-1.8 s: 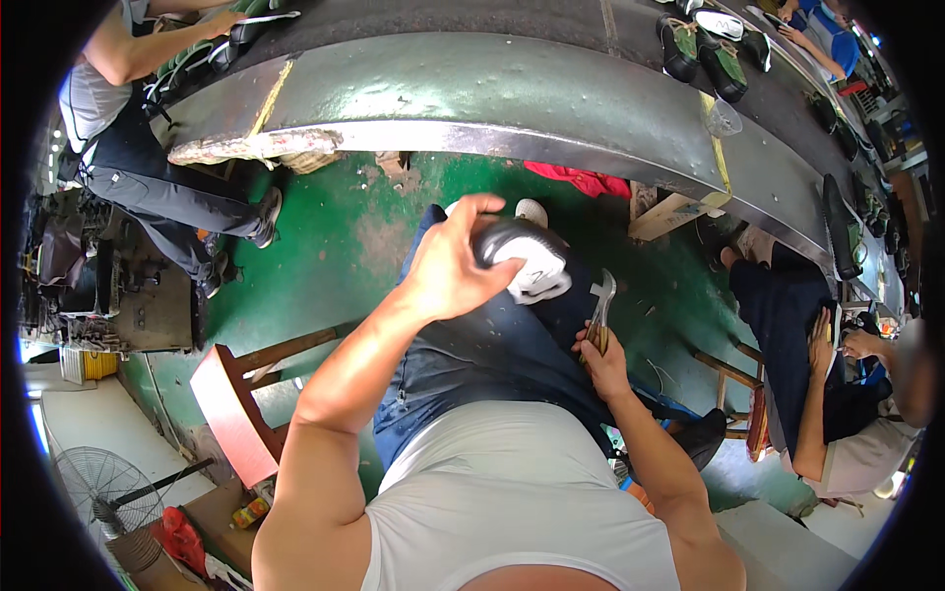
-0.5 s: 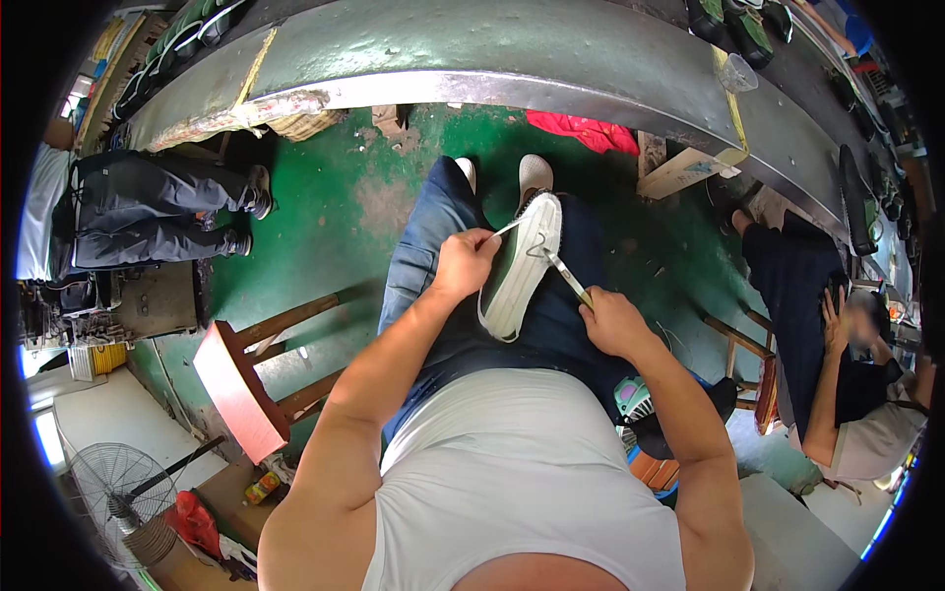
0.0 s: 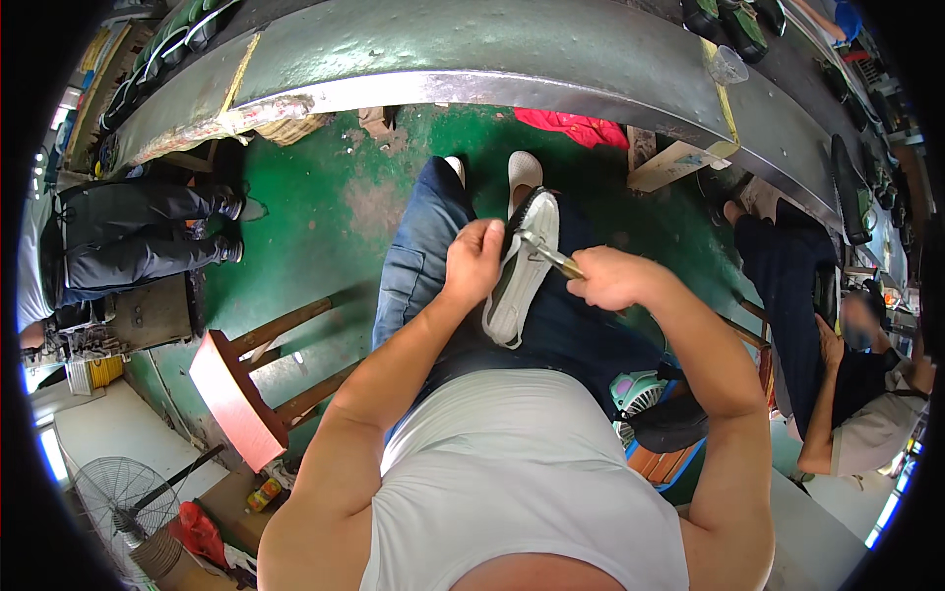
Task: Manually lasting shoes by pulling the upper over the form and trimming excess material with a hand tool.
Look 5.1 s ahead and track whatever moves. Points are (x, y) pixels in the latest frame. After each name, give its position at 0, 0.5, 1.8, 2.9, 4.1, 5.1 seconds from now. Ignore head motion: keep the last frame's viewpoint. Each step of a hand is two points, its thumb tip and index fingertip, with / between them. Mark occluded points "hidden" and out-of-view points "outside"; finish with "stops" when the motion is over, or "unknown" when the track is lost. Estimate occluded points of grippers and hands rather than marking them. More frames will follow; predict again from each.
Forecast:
metal lasting pliers: (552, 256) (551, 276) (554, 321) (563, 250) (567, 311) (567, 311)
black shoe on green last: (521, 267) (519, 268) (525, 278) (528, 266) (533, 112) (682, 32)
left hand: (504, 232)/(509, 238) (529, 234)/(524, 225) (543, 256)/(521, 229) (522, 303)/(493, 247) (482, 73)/(548, 78) (550, 96)/(557, 89)
right hand: (570, 289)/(582, 287) (554, 302)/(543, 307) (569, 338)/(570, 321) (567, 253)/(569, 278) (536, 206)/(590, 87) (703, 77)/(696, 72)

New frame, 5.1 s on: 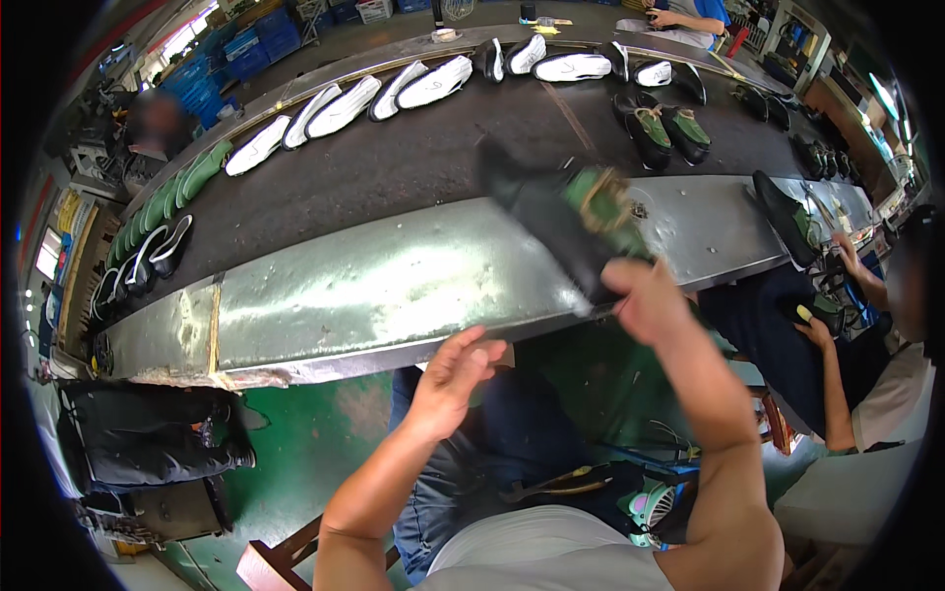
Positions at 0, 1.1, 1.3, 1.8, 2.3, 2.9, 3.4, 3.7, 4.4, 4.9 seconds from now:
metal lasting pliers: (558, 482) (558, 482) (558, 482) (558, 482) (558, 482) (558, 482) (547, 482) (504, 434) (518, 442) (511, 465)
black shoe on green last: (569, 222) (612, 122) (614, 115) (629, 112) (625, 116) (645, 138) stops
black shoe on green last: (526, 55) hidden hidden (540, 54) (545, 71) (356, 308) (366, 367) (458, 529) (453, 528) (456, 518)
black shoe on green last: (492, 59) hidden hidden (511, 49) (519, 56) (291, 274) (277, 327) stops
left hand: (472, 352)/(478, 329) (518, 106)/(502, 93) (526, 73)/(502, 58) (532, 68)/(498, 66) (519, 70)/(492, 79) (325, 347)/(298, 303) (406, 279)/(383, 246) (467, 452)/(435, 406) (452, 453)/(442, 420) (462, 451)/(455, 417)
right hand: (600, 261)/(595, 247) (633, 151)/(655, 138) (633, 157)/(652, 142) (628, 160)/(647, 141) (626, 154)/(646, 141) (581, 412)/(582, 396) (573, 493)/(557, 477) (506, 479)/(507, 433) (523, 464)/(516, 452) (525, 481)/(517, 479)

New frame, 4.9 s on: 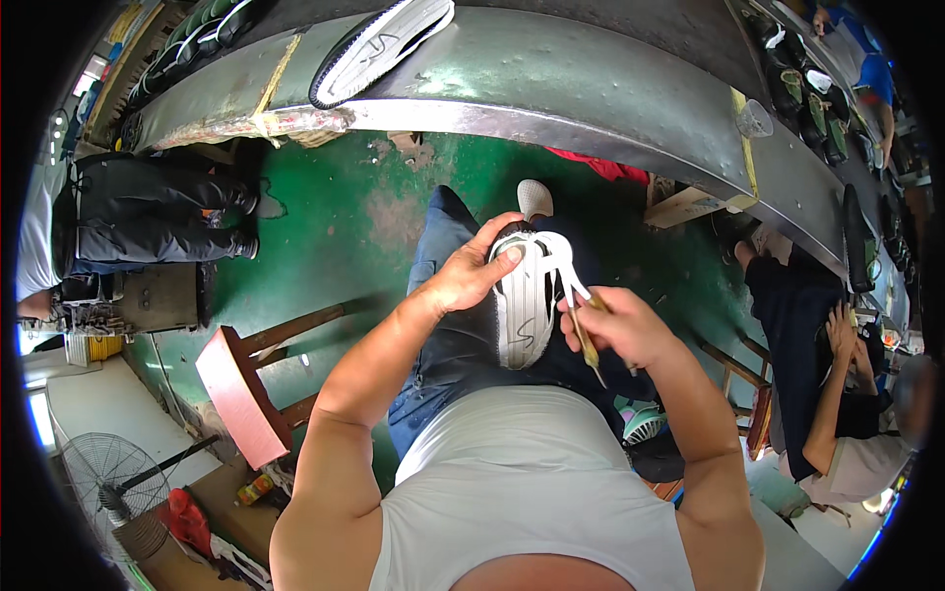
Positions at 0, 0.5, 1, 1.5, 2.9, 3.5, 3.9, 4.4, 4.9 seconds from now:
metal lasting pliers: (570, 287) (565, 276) (577, 272) (575, 270) (579, 290) (610, 295) (606, 300) (552, 306) (560, 288)
black shoe on green last: (523, 298) (522, 295) (529, 290) (533, 293) (548, 286) (537, 276) (526, 290) (531, 301) (531, 292)
left hand: (521, 252)/(524, 217) (522, 245)/(527, 218) (532, 237)/(538, 216) (509, 278)/(524, 251) (536, 302)/(544, 263) (504, 330)/(499, 257) (546, 204)/(535, 230) (504, 294)/(508, 278) (527, 288)/(505, 259)
right hand: (574, 314)/(562, 311) (563, 309)/(562, 305) (580, 301)/(593, 305) (551, 295)/(568, 287) (589, 322)/(599, 316) (598, 323)/(597, 312) (611, 332)/(611, 315) (573, 338)/(580, 323) (575, 309)/(576, 298)

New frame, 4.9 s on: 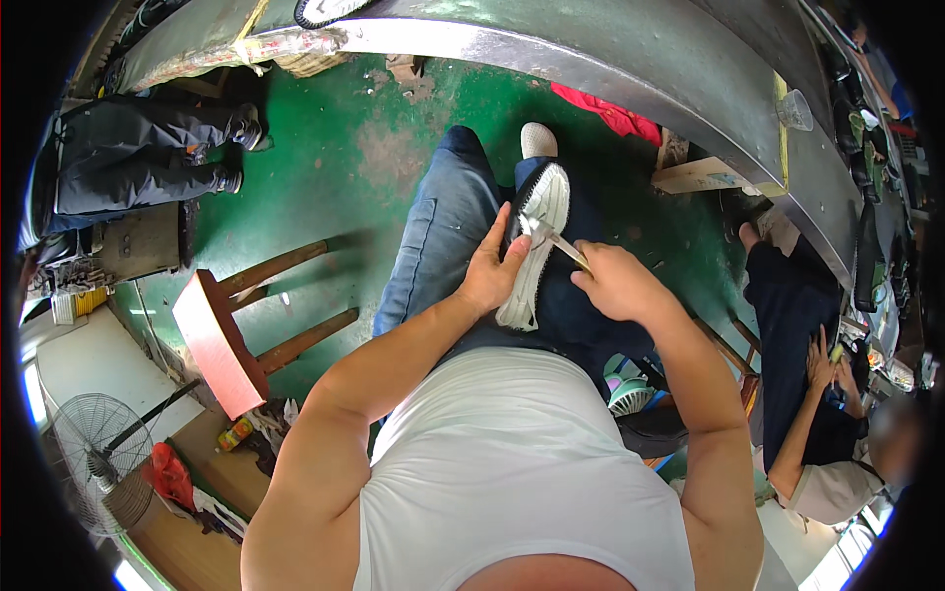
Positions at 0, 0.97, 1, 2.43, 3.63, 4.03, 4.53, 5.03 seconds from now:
metal lasting pliers: (565, 247) (573, 215) (573, 214) (596, 246) (567, 253) (569, 244) (573, 228) (571, 232)
black shoe on green last: (532, 245) (543, 248) (541, 248) outside hidden outside stops
black shoe on green last: (332, 7) (332, 7) (332, 7) (332, 7) (514, 242) (518, 245) (521, 240) (523, 237)
left hand: (528, 241)/(506, 206) (529, 253)/(543, 219) (527, 254)/(540, 220) outside (515, 197)/(524, 157) (530, 214)/(533, 154) (531, 218)/(535, 149) (531, 192)/(536, 151)
right hand: (579, 271)/(580, 259) (582, 233)/(585, 255) (581, 232)/(587, 255) (603, 260)/(583, 271) (565, 299)/(562, 273) (566, 283)/(553, 278) (575, 265)/(575, 254) (569, 266)/(556, 265)

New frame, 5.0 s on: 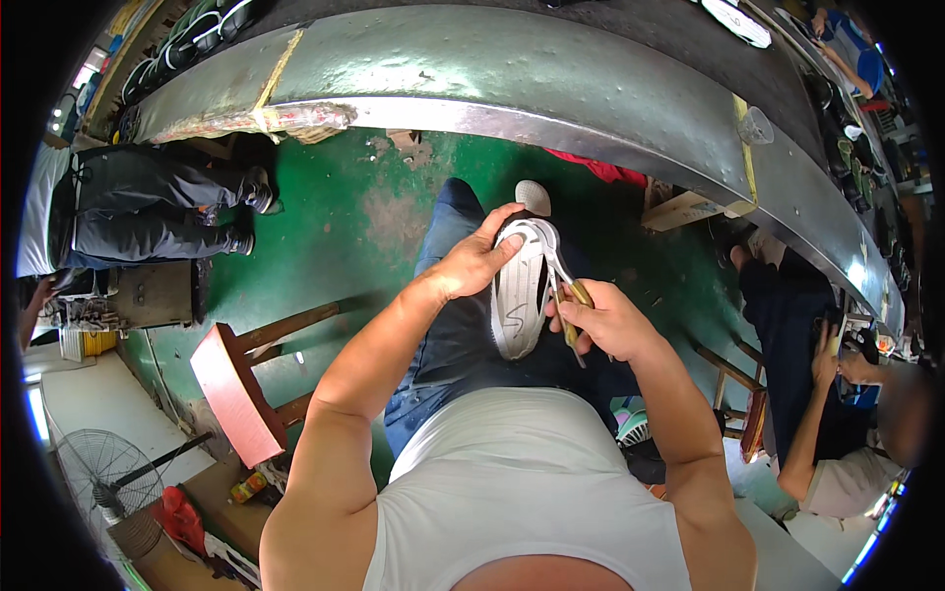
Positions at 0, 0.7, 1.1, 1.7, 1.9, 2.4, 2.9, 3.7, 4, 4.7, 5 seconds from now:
metal lasting pliers: (561, 278) (568, 260) (579, 246) (569, 303) (555, 300) (556, 286) (557, 253) (623, 262) (569, 299) (550, 299) (562, 303)
black shoe on green last: (521, 288) (516, 286) (519, 288) (544, 282) (539, 286) (534, 278) (531, 281) (524, 278) (532, 295) stops
left hand: (524, 246)/(525, 209) (513, 235)/(515, 209) (499, 277)/(496, 252) (533, 325)/(512, 267) (522, 281)/(518, 263) (520, 273)/(514, 237) (531, 300)/(537, 256) (545, 204)/(539, 215) (516, 259)/(522, 256) (526, 257)/(519, 258) (544, 260)/(530, 254)
right hand: (562, 307)/(551, 309) (567, 297)/(569, 291) (548, 284)/(570, 278) (591, 325)/(588, 291) (584, 323)/(582, 302) (564, 311)/(573, 305) (562, 271)/(575, 277) (620, 291)/(622, 280) (589, 324)/(587, 301) (547, 322)/(555, 321) (556, 330)/(554, 333)

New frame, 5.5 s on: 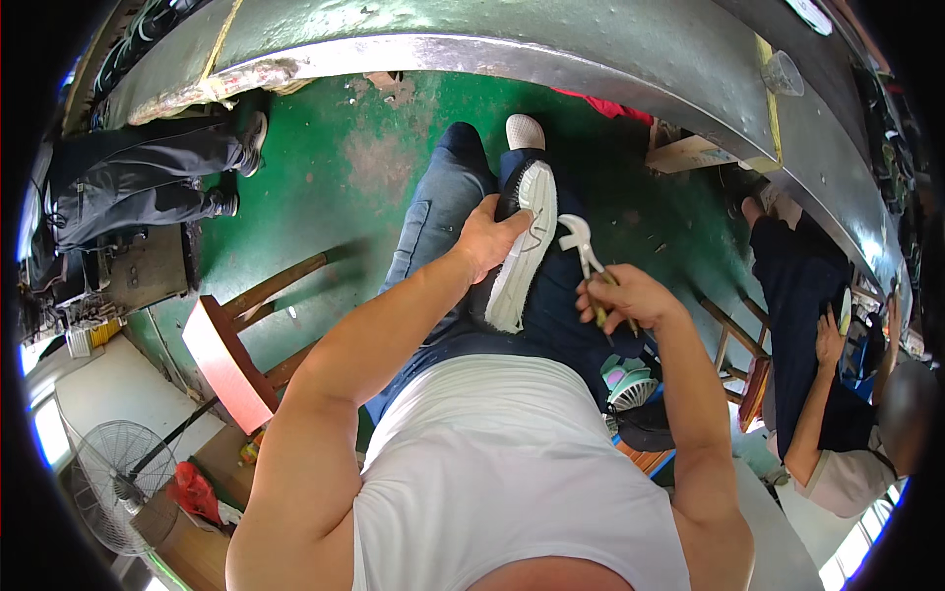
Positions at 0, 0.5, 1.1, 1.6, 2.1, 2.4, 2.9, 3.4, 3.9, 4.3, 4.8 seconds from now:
metal lasting pliers: (589, 263) (568, 268) (534, 294) (528, 277) (547, 302) (557, 300) (534, 276) (576, 310) (560, 398) stops
black shoe on green last: (518, 247) (517, 244) (516, 247) (518, 246) (525, 251) (529, 249) (517, 246) (512, 205) (532, 86) (516, 92) (518, 103)
left hand: (533, 214)/(512, 201) (537, 220)/(509, 206) (531, 218)/(517, 207) (535, 221)/(520, 208) (539, 233)/(514, 211) (521, 277)/(494, 218) (506, 301)/(478, 233) (424, 216)/(503, 178) (457, 53)/(553, 46) (443, 75)/(534, 52) (482, 119)/(553, 116)
right hand: (588, 279)/(582, 293) (583, 303)/(595, 307) (558, 313)/(564, 299) (559, 303)/(571, 296) (564, 327)/(578, 310) (565, 320)/(583, 326) (550, 286)/(568, 296) (574, 305)/(583, 312) (570, 316)/(584, 285) (543, 215)/(586, 129) (553, 227)/(559, 210)

